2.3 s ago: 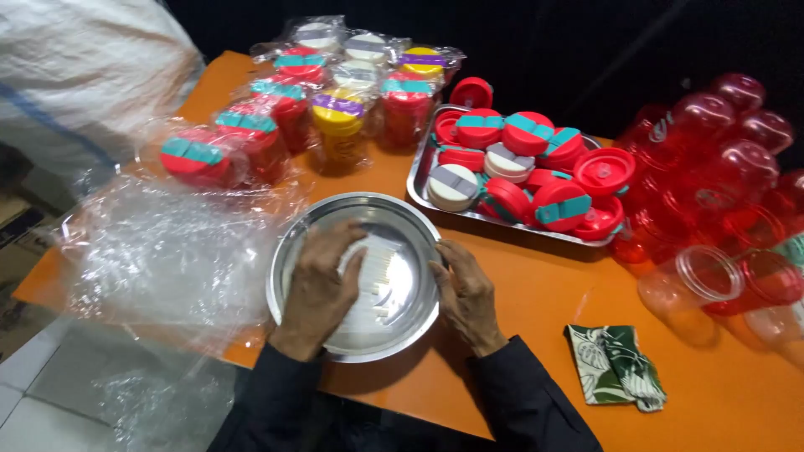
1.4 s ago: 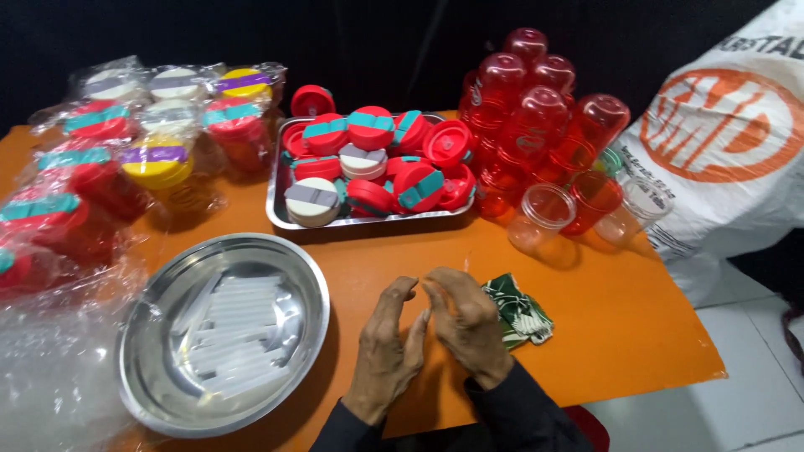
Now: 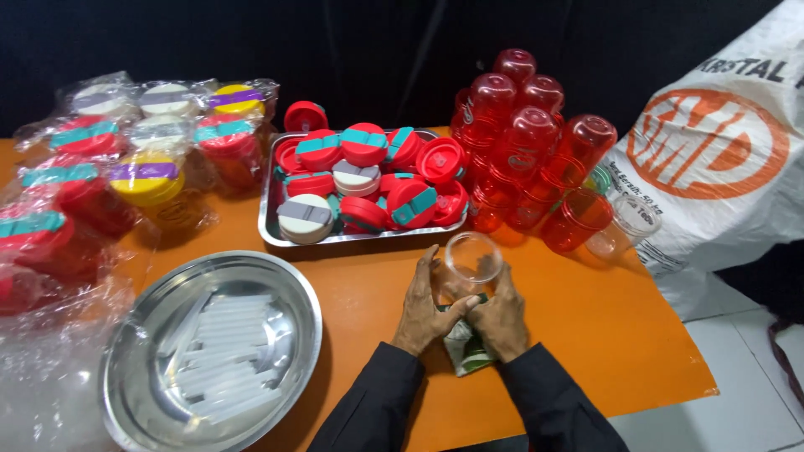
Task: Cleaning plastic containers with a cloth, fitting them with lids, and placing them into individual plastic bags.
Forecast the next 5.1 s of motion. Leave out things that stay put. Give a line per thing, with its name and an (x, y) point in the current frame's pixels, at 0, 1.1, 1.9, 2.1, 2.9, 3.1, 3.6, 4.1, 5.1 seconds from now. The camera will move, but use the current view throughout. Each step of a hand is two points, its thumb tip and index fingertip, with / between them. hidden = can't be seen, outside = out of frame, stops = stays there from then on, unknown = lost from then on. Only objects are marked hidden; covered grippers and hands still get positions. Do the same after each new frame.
clear plastic container: (467, 267) (371, 263) (378, 244) (381, 257) (373, 257) (369, 248) (383, 251) (376, 260) (338, 321)
green and white patterned cloth: (466, 347) (417, 293) (332, 280) (384, 254) (381, 255) (347, 277) (359, 259) (323, 311) (325, 292)
left hand: (477, 300)/(436, 243) (359, 255)/(361, 249) (364, 251)/(384, 248) (354, 252)/(376, 251) (345, 250)/(375, 243) (336, 251)/(363, 239) (351, 264)/(369, 256) (337, 291)/(357, 270) (306, 306)/(300, 301)
right hand: (451, 286)/(482, 261) (429, 294)/(415, 285) (356, 311)/(347, 280) (391, 288)/(412, 238) (395, 276)/(404, 239) (367, 303)/(351, 285) (383, 287)/(370, 258) (347, 354)/(335, 314) (357, 297)/(351, 288)

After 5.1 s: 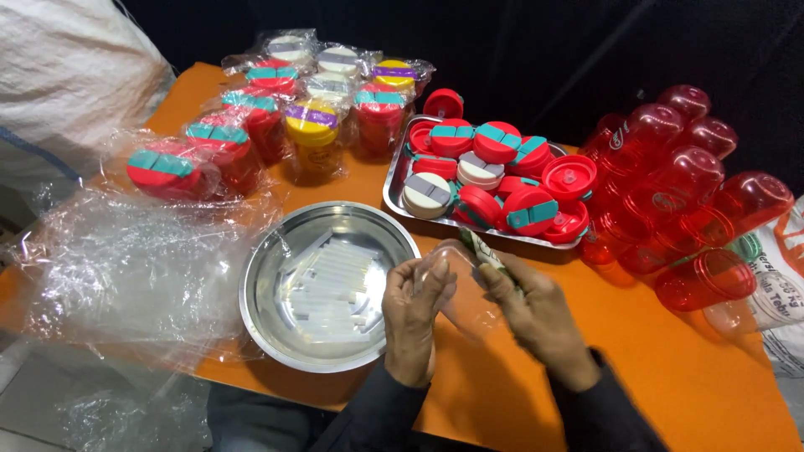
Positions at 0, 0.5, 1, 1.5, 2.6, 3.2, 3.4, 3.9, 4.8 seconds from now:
clear plastic container: (462, 289) (467, 304) (470, 304) (464, 283) (454, 288) (468, 309) (477, 309) (453, 313) (477, 313)
green and white patterned cloth: (485, 255) (485, 259) (493, 263) (500, 334) (452, 321) (437, 317) (451, 305) (431, 326) (463, 329)
left hand: (440, 265)/(425, 262) (468, 276)/(457, 263) (470, 277)/(462, 259) (438, 250)/(440, 248) (428, 260)/(429, 252) (431, 280)/(437, 267) (435, 280)/(442, 266) (412, 283)/(426, 279) (453, 285)/(456, 279)
right hand: (486, 273)/(474, 265) (495, 255)/(485, 283) (513, 264)/(479, 281) (515, 319)/(509, 332) (477, 329)/(443, 303) (452, 392)/(431, 299) (450, 396)/(427, 304) (456, 370)/(426, 313) (494, 361)/(466, 322)

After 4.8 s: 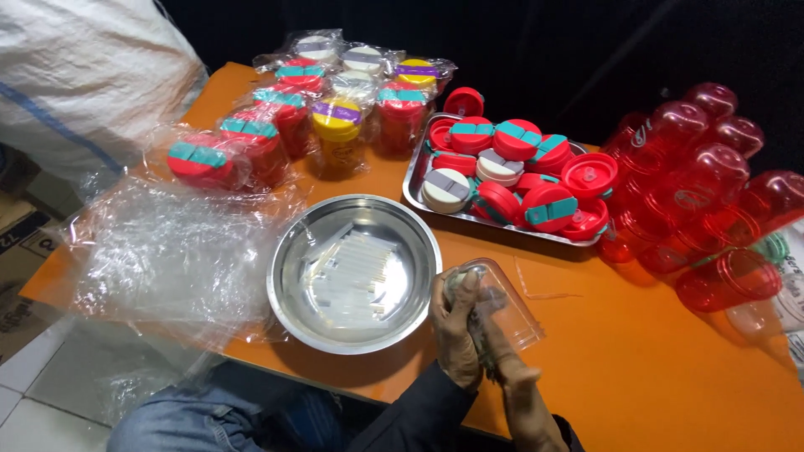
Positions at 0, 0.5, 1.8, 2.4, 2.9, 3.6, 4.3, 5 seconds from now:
clear plastic container: (494, 305) (505, 295) (505, 295) (497, 280) (489, 281) (521, 273) (617, 291) (600, 282)
green and white patterned cloth: (479, 324) (510, 313) (526, 282) (509, 299) (537, 316) (566, 308) (581, 310) (562, 313)
left hand: (470, 277)/(473, 273) (481, 271)/(485, 267) (493, 272)/(497, 273) (480, 255)/(487, 263) (454, 252)/(484, 259) (490, 256)/(509, 259) (561, 333)/(548, 299) (554, 330)/(547, 313)
right hand: (509, 356)/(481, 317) (513, 360)/(488, 296) (525, 320)/(483, 284) (494, 342)/(497, 331) (541, 328)/(540, 320) (529, 319)/(587, 280) (581, 286)/(667, 278) (602, 300)/(677, 289)

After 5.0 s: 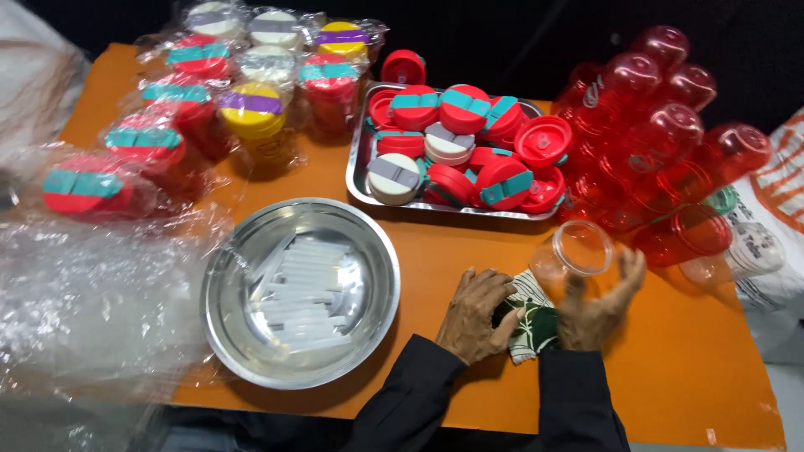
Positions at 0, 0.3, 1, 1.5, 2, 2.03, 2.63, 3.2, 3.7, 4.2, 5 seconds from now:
green and white patterned cloth: (529, 318) (517, 323) (517, 323) (517, 323) (517, 323) (517, 323) (517, 323) (516, 309) (497, 308) (444, 373) (444, 365)
white lid with gray flap: (393, 177) (393, 177) (393, 177) (388, 173) (394, 171) (399, 172) (449, 328) (434, 326) (436, 330) (442, 366) (430, 350)
left hand: (523, 312)/(515, 293) (487, 289)/(483, 292) (425, 264)/(410, 241) (402, 245)/(384, 220) (399, 256)/(396, 238) (400, 256)/(398, 239) (421, 291)/(460, 288) (401, 287)/(448, 297) (401, 296)/(433, 309) (418, 326)/(458, 331) (396, 317)/(413, 310)
right hand: (568, 277)/(639, 254) (566, 325)/(569, 295) (422, 243)/(436, 218) (369, 198)/(385, 147) (379, 191)/(396, 140) (380, 190)/(401, 141) (484, 301)/(447, 298) (478, 334)/(510, 302) (504, 326)/(504, 315) (468, 366)/(461, 348) (483, 354)/(496, 348)

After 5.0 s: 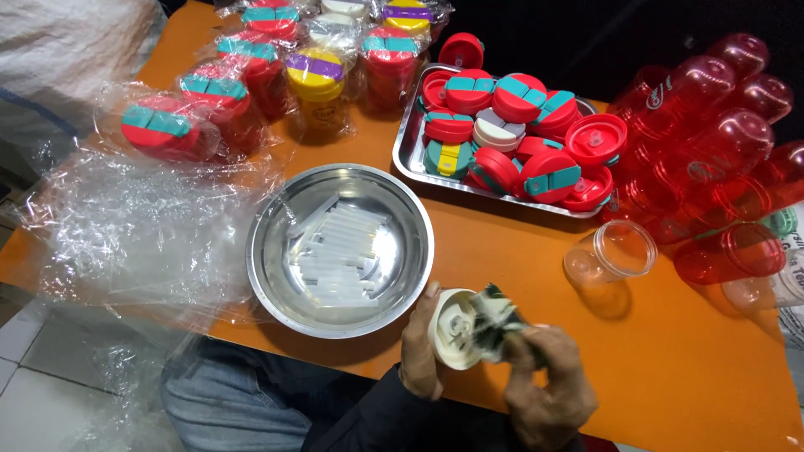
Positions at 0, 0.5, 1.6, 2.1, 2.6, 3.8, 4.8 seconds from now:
green and white patterned cloth: (498, 323) (436, 341) (454, 345) (427, 347) (450, 342) (454, 354) (550, 295)
white lid with gray flap: (459, 329) (447, 322) (463, 338) (452, 332) (458, 333) (470, 346) (459, 324)
left hand: (432, 291)/(448, 287) (409, 290)/(447, 287) (437, 299)/(475, 310) (420, 285)/(449, 315) (426, 282)/(456, 316) (454, 302)/(485, 320) (426, 294)/(469, 288)
right hand: (517, 335)/(531, 331) (458, 440)/(461, 349) (478, 377)/(488, 327) (451, 387)/(449, 355) (487, 367)/(478, 354) (480, 337)/(490, 326) (555, 306)/(567, 280)

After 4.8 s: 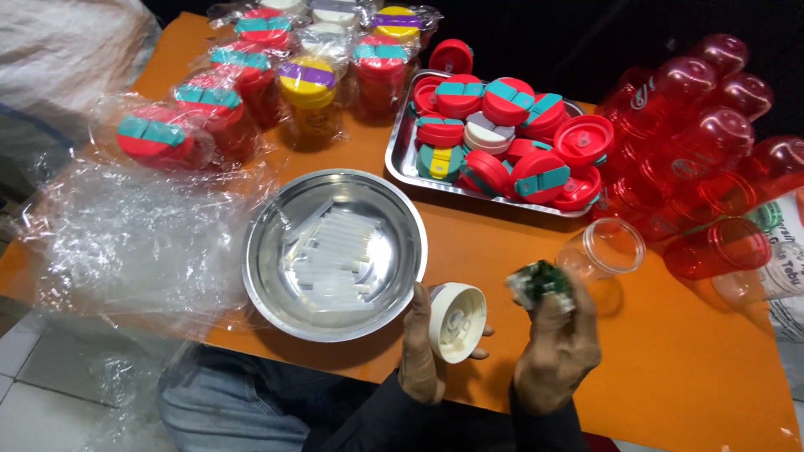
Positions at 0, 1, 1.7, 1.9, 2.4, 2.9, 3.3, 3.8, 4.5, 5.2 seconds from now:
green and white patterned cloth: (540, 286) (480, 329) (498, 332) (495, 345) (479, 298) (450, 364) (492, 306) (443, 368) (444, 378) (518, 332)
white lid with gray flap: (456, 321) (463, 323) (465, 314) (479, 318) (468, 347) (461, 318) (464, 343) (468, 321) (451, 318) (463, 312)
left hand: (422, 292)/(465, 287) (448, 315)/(475, 292) (434, 289)/(462, 293) (441, 285)/(477, 285) (430, 307)/(478, 302) (413, 291)/(474, 291) (420, 299)/(478, 300) (429, 292)/(480, 297) (403, 296)/(469, 304) (442, 294)/(462, 278)
right hand: (549, 301)/(560, 276) (496, 343)/(495, 319) (509, 351)/(515, 327) (501, 360)/(511, 336) (495, 306)/(487, 285) (466, 407)/(465, 368) (508, 315)/(496, 295) (466, 396)/(449, 359) (470, 389)/(465, 363) (530, 341)/(529, 320)

